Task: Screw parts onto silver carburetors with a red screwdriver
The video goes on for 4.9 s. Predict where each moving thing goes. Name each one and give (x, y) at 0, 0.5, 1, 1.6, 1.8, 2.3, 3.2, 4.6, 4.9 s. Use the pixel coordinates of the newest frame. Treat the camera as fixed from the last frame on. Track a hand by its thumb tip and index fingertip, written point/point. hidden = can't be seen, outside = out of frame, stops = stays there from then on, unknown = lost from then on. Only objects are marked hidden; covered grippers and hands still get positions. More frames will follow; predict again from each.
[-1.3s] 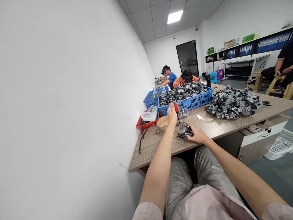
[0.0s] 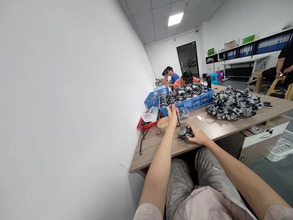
red-handled screwdriver: (178, 116) (178, 114) (178, 114) (178, 115) (178, 114) (178, 114) (173, 115) (170, 116) (171, 117)
left hand: (174, 103)/(177, 105) (175, 103)/(178, 106) (174, 103)/(180, 106) (173, 103)/(177, 107) (171, 102)/(178, 107) (170, 102)/(179, 108) (173, 111)/(176, 111) (182, 128)/(182, 126) (183, 128)/(182, 126)
right hand: (186, 135)/(186, 128) (186, 135)/(186, 128) (186, 135)/(186, 128) (186, 135)/(186, 128) (186, 134)/(186, 128) (186, 135)/(186, 128) (171, 114)/(169, 105) (169, 114)/(164, 107) (169, 114)/(166, 108)

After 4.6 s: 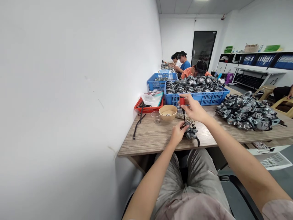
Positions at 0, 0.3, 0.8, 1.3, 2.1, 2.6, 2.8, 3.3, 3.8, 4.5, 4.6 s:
red-handled screwdriver: (183, 109) (184, 110) (185, 110) (184, 108) (186, 109) (185, 110) (185, 110) (187, 110) (199, 109) stops
silver carburetor with black hose: (190, 130) (190, 131) (191, 132) (191, 133) (192, 135) stops
right hand: (182, 106)/(179, 96) (182, 105)/(180, 97) (180, 105)/(180, 98) (181, 102)/(181, 97) (182, 104)/(181, 98) (182, 105)/(178, 98) (182, 105)/(179, 98) (185, 105)/(182, 96) (197, 104)/(196, 94) stops

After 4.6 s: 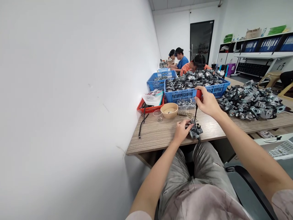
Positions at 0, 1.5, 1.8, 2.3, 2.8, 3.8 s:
red-handled screwdriver: (197, 103) (194, 107) (193, 107) (194, 108) stops
left hand: (193, 124)/(191, 122) (194, 125)/(192, 122) (195, 124)/(192, 119) (199, 123)/(198, 122) stops
right hand: (196, 98)/(195, 89) (192, 100)/(189, 99) (191, 100)/(188, 95) (194, 104)/(191, 95) (194, 105)/(191, 95) (193, 105)/(190, 98)

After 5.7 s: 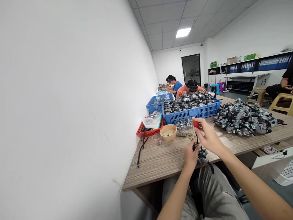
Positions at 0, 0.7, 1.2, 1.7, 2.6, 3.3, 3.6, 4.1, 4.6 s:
red-handled screwdriver: (196, 131) (197, 132) (199, 132) (199, 131) (200, 131) (205, 131) (207, 130) (211, 130) (223, 130)
silver carburetor with black hose: (201, 153) (201, 153) (202, 153) (202, 153) (202, 153) (203, 153) (203, 153) (206, 152) (208, 152)
left hand: (200, 144)/(199, 143) (199, 144)/(199, 143) (200, 144)/(200, 142) (200, 144)/(200, 142) (201, 143)/(201, 142) (201, 144)/(201, 142) (202, 144)/(202, 142) (206, 144)/(206, 142) (207, 144)/(208, 143)
right hand: (195, 127)/(192, 119) (195, 128)/(190, 120) (196, 128)/(193, 120) (199, 127)/(195, 116) (197, 126)/(193, 120) (204, 126)/(202, 118) (205, 124)/(207, 122) (209, 126)/(212, 126) (222, 130)/(230, 128)

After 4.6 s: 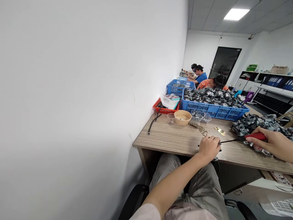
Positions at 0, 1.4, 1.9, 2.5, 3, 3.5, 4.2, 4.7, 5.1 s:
red-handled screwdriver: (245, 138) (243, 138) (239, 133) (242, 137) (239, 136) (239, 136) stops
right hand: (246, 138)/(253, 140) (246, 136)/(248, 134) (242, 131)/(245, 126) (246, 134)/(252, 123) (243, 135)/(250, 122) (242, 135)/(248, 125) (245, 137)/(247, 127) (244, 136)/(246, 128) (246, 134)/(248, 127)

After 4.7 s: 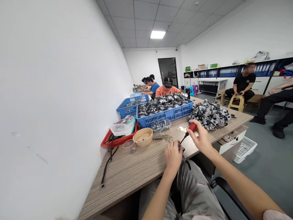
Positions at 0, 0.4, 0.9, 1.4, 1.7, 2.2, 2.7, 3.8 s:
red-handled screwdriver: (188, 133) (188, 131) (187, 131) (188, 131) (188, 132) (187, 132) (185, 131) (183, 142)
right hand: (189, 129)/(188, 121) (189, 127)/(189, 119) (188, 127)/(189, 117) (188, 127)/(189, 117) (187, 127)/(188, 119) (186, 128)/(186, 119) (185, 128)/(183, 120) (182, 144)/(183, 143)

